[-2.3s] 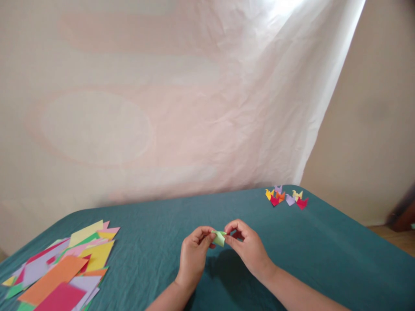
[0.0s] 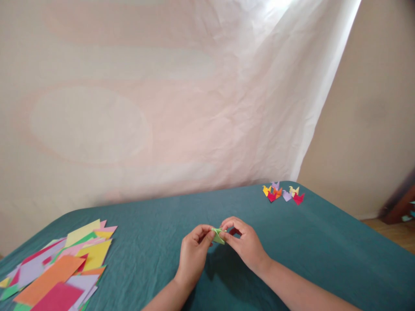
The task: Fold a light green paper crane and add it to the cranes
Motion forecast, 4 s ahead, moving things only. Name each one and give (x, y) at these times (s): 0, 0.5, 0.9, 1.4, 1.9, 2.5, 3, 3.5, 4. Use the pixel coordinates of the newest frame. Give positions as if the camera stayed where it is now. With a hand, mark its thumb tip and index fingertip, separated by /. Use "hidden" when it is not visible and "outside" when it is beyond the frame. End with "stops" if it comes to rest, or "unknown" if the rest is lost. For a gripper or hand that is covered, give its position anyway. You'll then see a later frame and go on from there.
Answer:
left hand: (216, 232)/(217, 234) (215, 230)/(215, 232) (215, 231)/(216, 232) (215, 233)/(218, 236) (212, 232)/(212, 226) (214, 234)/(215, 235) (212, 231)/(212, 234) (215, 233)/(218, 232) (215, 237)/(219, 240)

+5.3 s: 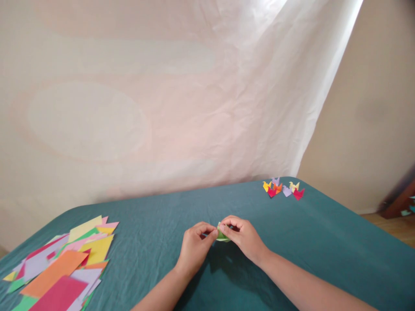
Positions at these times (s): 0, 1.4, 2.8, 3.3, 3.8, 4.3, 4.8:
right hand: (222, 226)/(219, 231) (221, 227)/(219, 231) (221, 230)/(220, 233) (222, 235)/(222, 238) (223, 239)/(223, 240) (222, 234)/(222, 235) (222, 234)/(221, 236)

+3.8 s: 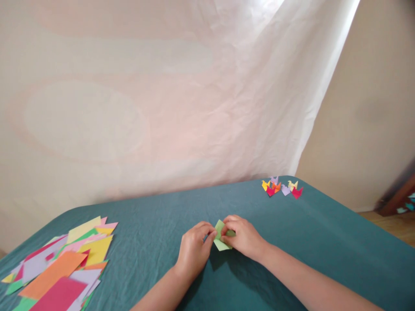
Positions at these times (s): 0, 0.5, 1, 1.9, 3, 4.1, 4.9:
light green origami paper: (221, 237) (222, 238) (222, 239) (216, 229) (218, 226) (216, 217) (217, 219)
left hand: (215, 232)/(219, 238) (215, 232)/(220, 238) (215, 231)/(219, 237) (208, 223)/(211, 229) (213, 229)/(213, 229) (207, 221)/(205, 212) (209, 227)/(214, 228)
right hand: (223, 238)/(223, 239) (222, 233)/(221, 234) (222, 233)/(221, 235) (224, 223)/(221, 223) (223, 228)/(222, 223) (225, 222)/(224, 218) (223, 223)/(222, 220)

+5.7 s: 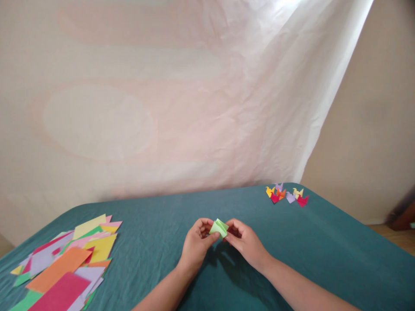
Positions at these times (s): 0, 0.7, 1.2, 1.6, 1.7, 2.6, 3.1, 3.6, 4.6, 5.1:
light green origami paper: (219, 228) (218, 230) (218, 232) (217, 231) (217, 232) (218, 234) (221, 234) (217, 250) (231, 267) (229, 266)
left hand: (220, 233)/(215, 227) (219, 230)/(213, 229) (220, 232)/(218, 229) (220, 231)/(217, 237) (222, 232)/(219, 238) (216, 229)/(215, 236) (217, 232)/(215, 238) (212, 250)/(210, 257) (221, 291)/(237, 278) (221, 292)/(235, 279)
right hand: (223, 234)/(224, 234) (224, 231)/(224, 236) (225, 230)/(225, 234) (224, 232)/(223, 236) (224, 231)/(224, 236) (222, 235)/(224, 239) (227, 232)/(226, 231) (224, 236)/(223, 236) (246, 269)/(231, 261) (247, 285)/(231, 278)

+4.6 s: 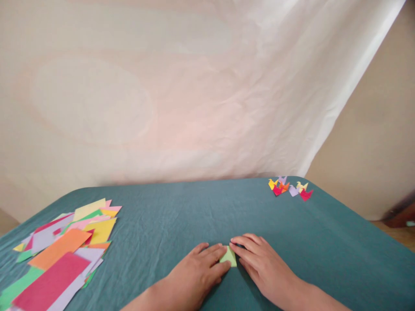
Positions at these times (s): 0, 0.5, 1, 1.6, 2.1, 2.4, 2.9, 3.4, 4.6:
left hand: (219, 280)/(235, 268) (218, 281)/(232, 269) (213, 275)/(229, 272) (211, 278)/(227, 275) (211, 277)/(225, 276) (218, 266)/(223, 272) (226, 256)/(227, 261) (225, 252)/(224, 259) (216, 262)/(228, 256)
right hand: (244, 260)/(229, 251) (245, 275)/(229, 268) (250, 267)/(236, 269) (237, 260)/(236, 264) (236, 260)/(234, 265) (235, 256)/(234, 260) (235, 252)/(237, 257) (242, 267)/(231, 259) (238, 258)/(236, 266)

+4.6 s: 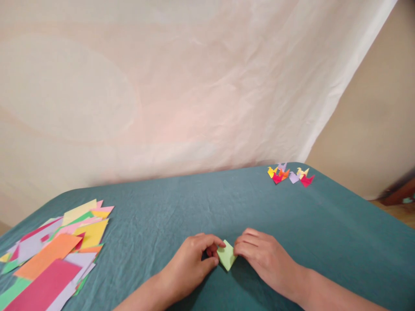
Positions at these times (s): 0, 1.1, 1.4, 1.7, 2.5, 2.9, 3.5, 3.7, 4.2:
light green origami paper: (226, 256) (230, 271) (231, 271) (232, 271) (232, 266) stops
left hand: (215, 260)/(227, 253) (224, 263)/(222, 265) (221, 265)/(222, 264) (219, 262)/(224, 262) (225, 280)/(224, 289) (223, 276)/(227, 280) (226, 274)/(226, 279) (225, 271)/(226, 279) (224, 269)/(224, 277)
right hand: (238, 254)/(236, 262) (237, 267)/(239, 263) (241, 269)/(241, 260) (245, 264)/(243, 265) (239, 285)/(243, 277) (240, 278)/(245, 280) (240, 268)/(243, 274) stops

